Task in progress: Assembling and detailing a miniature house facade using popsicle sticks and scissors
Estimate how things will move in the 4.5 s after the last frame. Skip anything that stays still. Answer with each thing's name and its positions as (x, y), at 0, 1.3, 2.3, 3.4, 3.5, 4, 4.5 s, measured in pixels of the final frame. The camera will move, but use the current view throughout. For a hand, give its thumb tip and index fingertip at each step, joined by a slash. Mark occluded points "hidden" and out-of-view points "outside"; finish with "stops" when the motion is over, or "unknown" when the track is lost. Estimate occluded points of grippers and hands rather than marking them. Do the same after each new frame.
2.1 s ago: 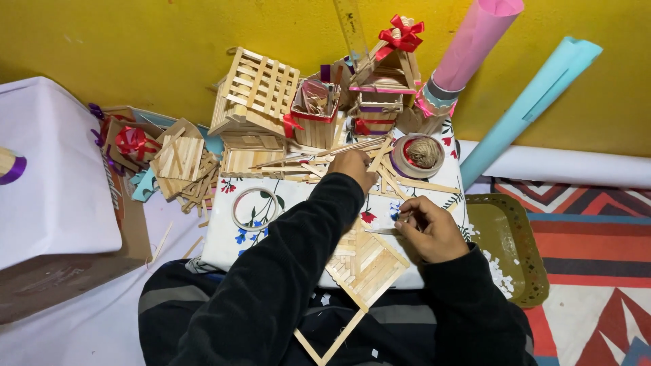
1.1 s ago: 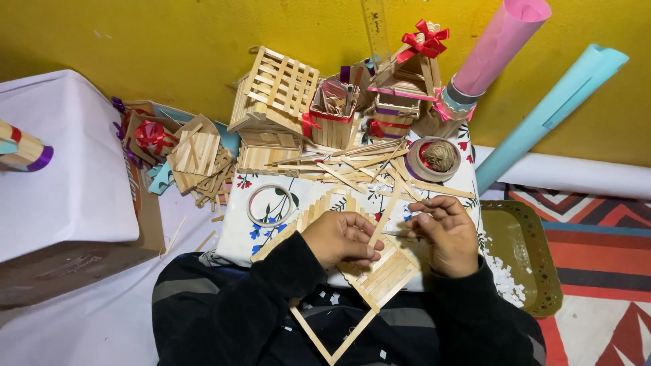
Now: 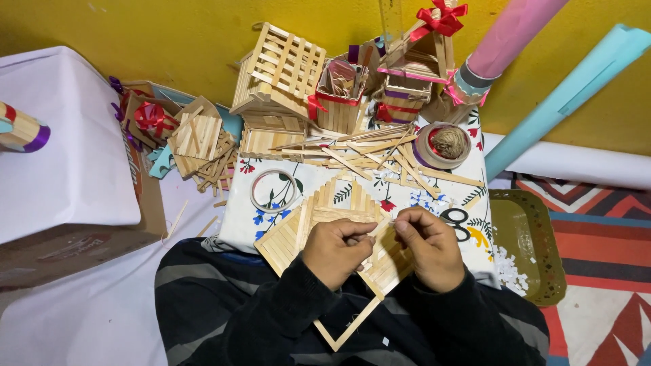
wooden popsicle stick: (378, 230) (379, 245) (363, 256) (330, 250) (324, 253) (331, 261) (351, 271)
left hand: (369, 245)/(374, 228) (371, 254)/(375, 242) (352, 248)/(341, 236) (320, 226)/(325, 218) (318, 226)/(321, 222) (338, 251)/(330, 212) (363, 259)/(362, 241)
right hand: (399, 225)/(396, 229) (395, 235)/(392, 231) (384, 273)/(383, 259) (357, 264)/(348, 258) (378, 234)/(372, 226) (399, 224)/(400, 227) (377, 246)/(373, 241)

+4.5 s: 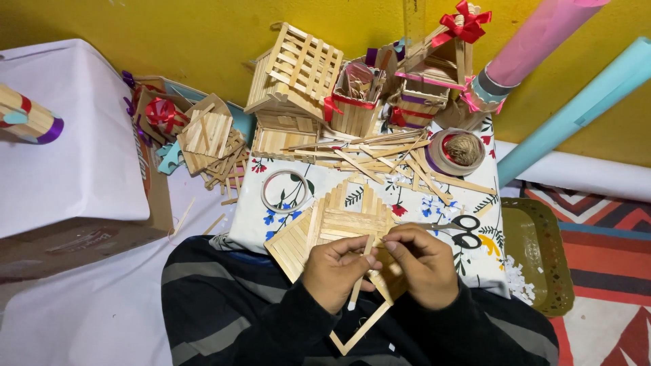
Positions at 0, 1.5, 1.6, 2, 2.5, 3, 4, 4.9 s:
wooden popsicle stick: (361, 272) (362, 289) (364, 290) (368, 301) (370, 296) (375, 262) (377, 262) (372, 276)
left hand: (374, 261)/(373, 243) (381, 279)/(380, 274) (378, 277)/(376, 272) (380, 287)/(385, 280) (388, 283)/(387, 278) (377, 267)/(378, 254) (380, 267)/(383, 251) (382, 267)/(378, 241)
right hand: (389, 248)/(385, 243) (384, 258)/(380, 263) (386, 253)/(380, 262) (392, 266)/(384, 261) (391, 258)/(382, 263) (383, 256)/(382, 246) (384, 258)/(385, 249) (389, 257)/(394, 243)

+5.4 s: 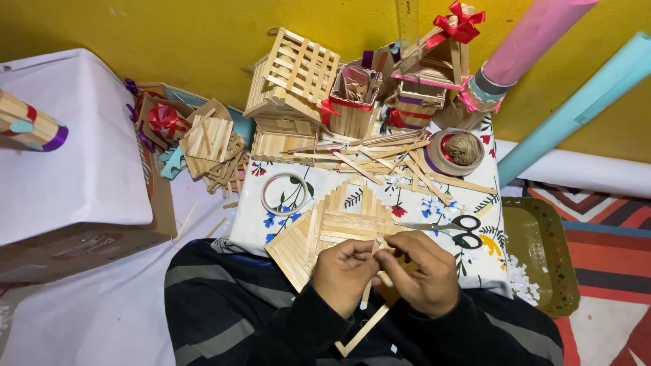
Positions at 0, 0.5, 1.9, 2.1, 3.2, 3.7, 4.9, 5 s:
wooden popsicle stick: (370, 272) (373, 270) (376, 256) (378, 256) (391, 274) (385, 269) (388, 263) (388, 263)
left hand: (381, 262)/(380, 251) (379, 256)/(371, 231) (369, 268)/(377, 256) (371, 267)/(374, 259) (387, 279)/(399, 264) (386, 276)/(395, 259) stops
right hand: (379, 257)/(387, 239) (414, 223)/(416, 228) (389, 257)/(384, 249) (390, 252)/(384, 247) (419, 250)/(403, 255) (403, 250)/(393, 248) (400, 258)/(392, 253) (400, 257)/(392, 255)

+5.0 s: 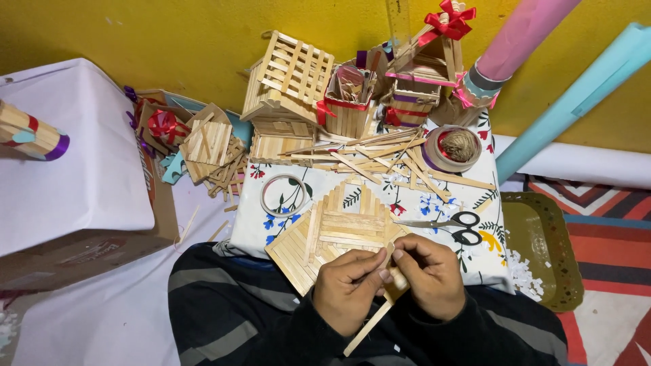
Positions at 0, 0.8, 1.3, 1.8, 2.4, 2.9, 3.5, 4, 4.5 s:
wooden popsicle stick: (386, 262) (385, 264) (374, 281) (379, 281) (347, 265) (342, 218) (340, 219) (342, 220) (355, 219)
left hand: (385, 276)/(389, 255) (386, 278)/(392, 258) (378, 268)/(384, 251) (371, 270)/(364, 245) (340, 269)/(332, 259) (323, 237)/(319, 218) (323, 240)/(317, 219) (325, 244)/(323, 220) (327, 243)/(326, 219)
right hand: (398, 256)/(389, 255) (398, 256)/(391, 256) (420, 228)/(416, 228) (447, 207)/(455, 213) (372, 279)/(364, 273) (369, 224)/(363, 221) (369, 223)/(363, 222) (368, 226)/(360, 224) (396, 226)/(383, 219)

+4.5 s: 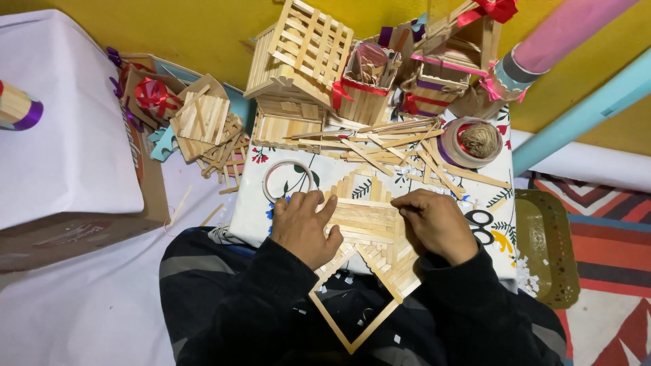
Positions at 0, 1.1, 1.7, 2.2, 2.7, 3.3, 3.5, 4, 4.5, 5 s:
left hand: (334, 228)/(332, 202) (334, 228)/(332, 201) (337, 227)/(328, 203) (337, 228)/(330, 200) (336, 228)/(328, 199) (337, 229)/(331, 202) (338, 229)/(331, 203) (338, 229)/(336, 201) (345, 226)/(328, 221) (419, 263)/(393, 205)
right hand: (407, 213)/(394, 205) (403, 218)/(402, 179) (402, 214)/(399, 208) (403, 213)/(397, 209) (402, 215)/(394, 209) (404, 215)/(400, 207) (403, 215)/(397, 211) (403, 217)/(395, 212) (440, 202)/(443, 196) (477, 244)/(480, 216)

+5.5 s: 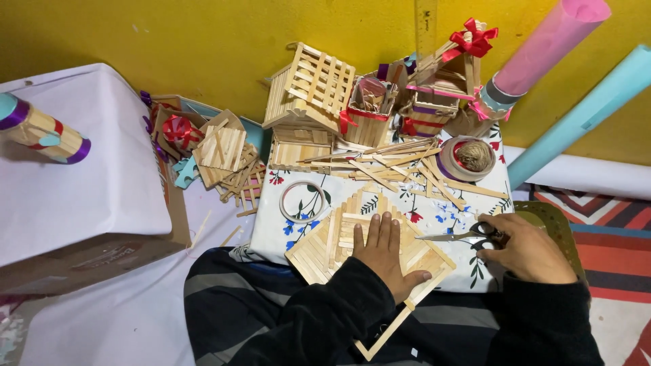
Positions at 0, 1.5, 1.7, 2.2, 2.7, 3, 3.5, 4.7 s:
thin roll of white tape: (303, 202) (313, 206) (337, 219) (376, 236) (351, 243) (314, 232) (337, 242) (329, 240)
black-handled scissors: (468, 236) (490, 199) (512, 232) (517, 248) (508, 256) (483, 250) (416, 272) (420, 262)
left hand: (427, 269)/(394, 221) (316, 234)/(319, 223) (342, 245)/(343, 236) (381, 266)/(388, 259) (370, 270)/(372, 265) (333, 250)/(328, 236) (351, 261)/(344, 245) (342, 261)/(337, 247)
right hand: (484, 260)/(482, 220) (510, 210)/(465, 190) (455, 249)/(462, 205) (418, 256)/(432, 233) (417, 268)/(431, 241) (418, 272)/(416, 237) (388, 305)/(379, 277) (381, 291)/(384, 254)

